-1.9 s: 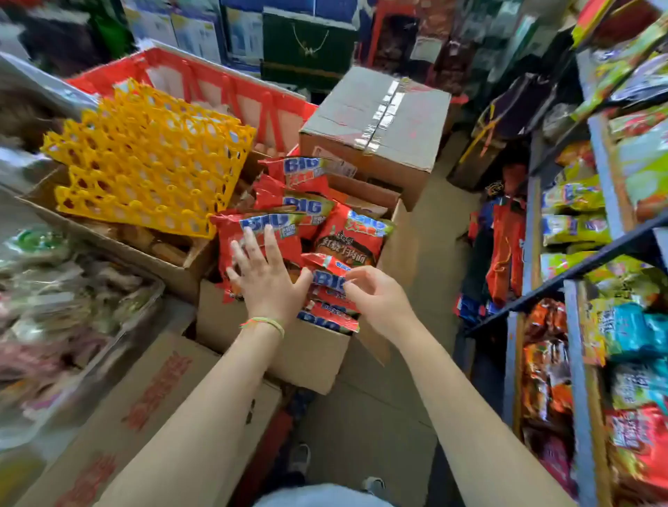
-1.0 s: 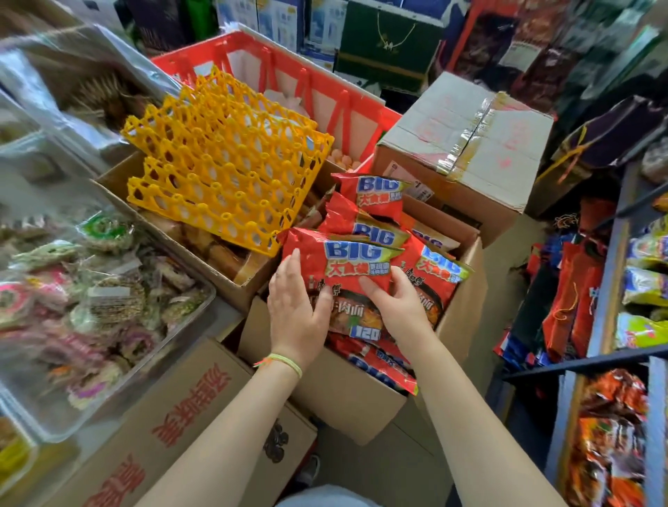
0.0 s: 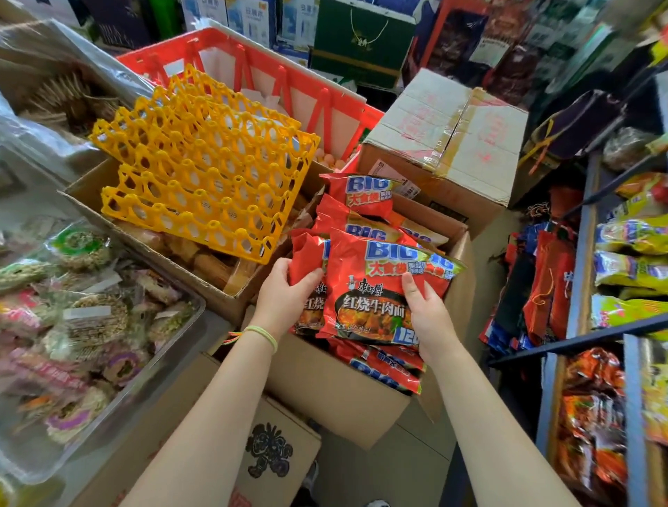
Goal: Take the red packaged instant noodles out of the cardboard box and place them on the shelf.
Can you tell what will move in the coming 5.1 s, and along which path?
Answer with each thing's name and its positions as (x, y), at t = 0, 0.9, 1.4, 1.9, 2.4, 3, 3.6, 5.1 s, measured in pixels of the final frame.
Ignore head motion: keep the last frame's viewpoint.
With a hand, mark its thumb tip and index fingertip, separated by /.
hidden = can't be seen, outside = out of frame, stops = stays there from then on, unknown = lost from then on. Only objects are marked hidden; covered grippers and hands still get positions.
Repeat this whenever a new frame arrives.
red instant noodle packet: (371, 287) outside hidden hidden hidden hidden hidden hidden

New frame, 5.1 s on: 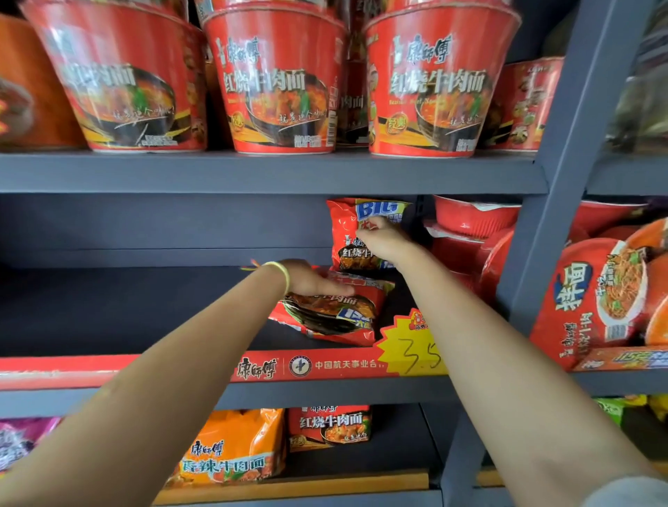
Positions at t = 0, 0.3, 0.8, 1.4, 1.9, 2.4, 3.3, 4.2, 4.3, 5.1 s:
red instant noodle packet: (361, 233) (363, 234) (358, 208) (355, 201) hidden hidden hidden hidden hidden hidden
red instant noodle packet: (332, 306) (342, 306) (346, 267) (365, 242) (367, 246) (328, 253) stops
left hand: (354, 286)/(311, 276) (357, 298)/(325, 276) (358, 255)/(343, 245) (351, 250)/(332, 242) (343, 254)/(344, 252) (34, 340)/(62, 337) unknown
right hand: (356, 229)/(365, 220) (359, 216)/(366, 216) (368, 202)/(374, 213) (372, 246)/(379, 241) (366, 231)/(375, 235) (106, 299)/(106, 312) unknown

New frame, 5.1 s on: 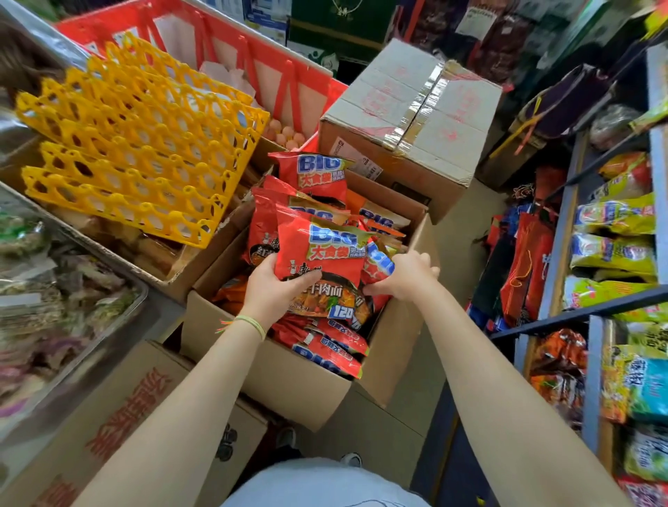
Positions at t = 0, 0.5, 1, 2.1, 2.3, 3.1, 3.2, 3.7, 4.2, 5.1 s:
red instant noodle packet: (322, 267) (347, 260) outside hidden hidden hidden hidden hidden hidden hidden
red instant noodle packet: (376, 268) (440, 259) outside hidden hidden hidden hidden hidden hidden hidden
left hand: (321, 271)/(302, 258) (351, 265)/(332, 251) outside unknown
right hand: (361, 284)/(390, 271) (466, 267)/(468, 275) outside unknown

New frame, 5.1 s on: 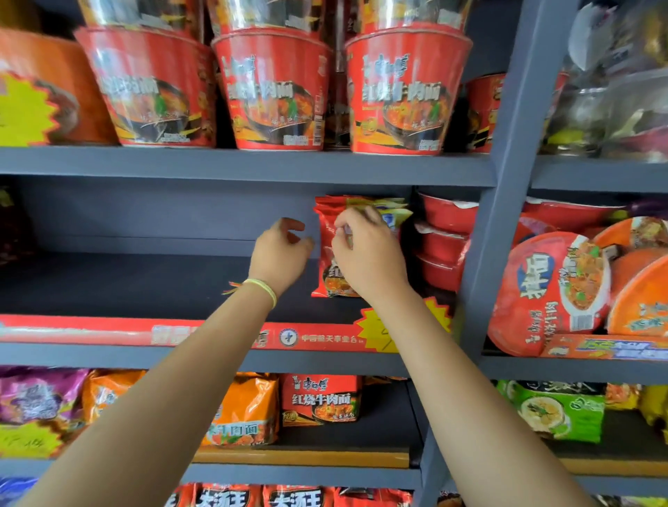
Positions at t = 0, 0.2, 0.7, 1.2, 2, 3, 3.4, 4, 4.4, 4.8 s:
left hand: (307, 236)/(305, 229) (174, 265)/(189, 276) outside unknown
right hand: (343, 233)/(340, 228) (231, 255)/(224, 261) outside unknown

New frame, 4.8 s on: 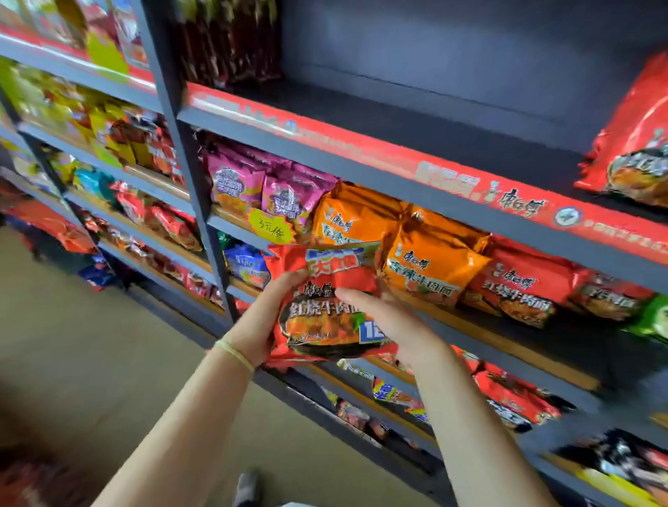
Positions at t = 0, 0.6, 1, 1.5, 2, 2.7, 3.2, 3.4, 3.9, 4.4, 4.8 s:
red instant noodle packet: (280, 261) hidden hidden hidden outside outside outside outside hidden hidden hidden
red instant noodle packet: (328, 303) (553, 124) outside outside outside outside outside outside hidden hidden hidden
left hand: (312, 277)/(326, 282) (555, 105)/(523, 94) outside/(636, 75) outside/(665, 107) outside/(667, 141) outside outside/(656, 138) (664, 142)/(627, 99) (251, 231)/(255, 239) outside outside
right hand: (333, 286)/(341, 272) (583, 117)/(610, 105) outside outside outside outside outside outside (283, 201)/(290, 217) outside outside

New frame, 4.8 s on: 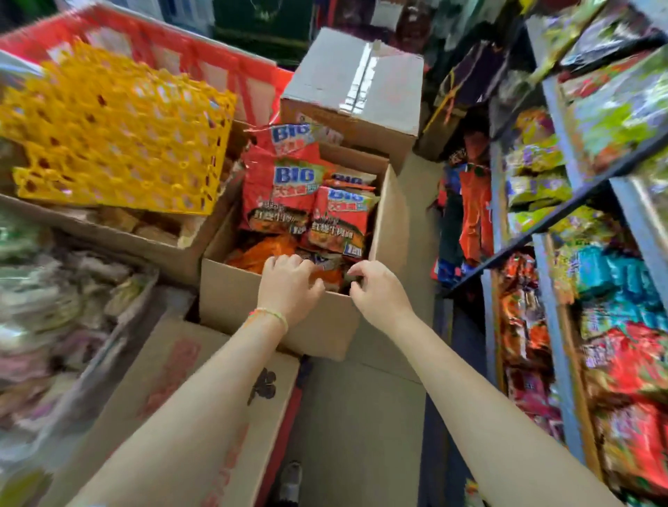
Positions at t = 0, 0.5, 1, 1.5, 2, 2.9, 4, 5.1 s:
red instant noodle packet: (340, 221) (338, 218) (333, 221) (334, 239) (328, 242) (296, 283) (623, 400) hidden
red instant noodle packet: (282, 194) (282, 194) (282, 194) (282, 194) (282, 194) (245, 239) outside hidden
open cardboard box: (303, 246) (305, 240) (305, 236) (299, 261) (302, 268) (302, 268) (302, 268) hidden
left hand: (318, 280)/(309, 279) (309, 262)/(297, 275) (314, 293)/(304, 292) (304, 323)/(293, 319) (281, 228)/(291, 259) (281, 276)/(277, 269) outside/(657, 453) unknown
right hand: (354, 282)/(347, 274) (335, 236)/(359, 239) (322, 225)/(344, 232) (336, 238)/(348, 236) (336, 252)/(337, 244) (279, 214)/(275, 211) outside unknown

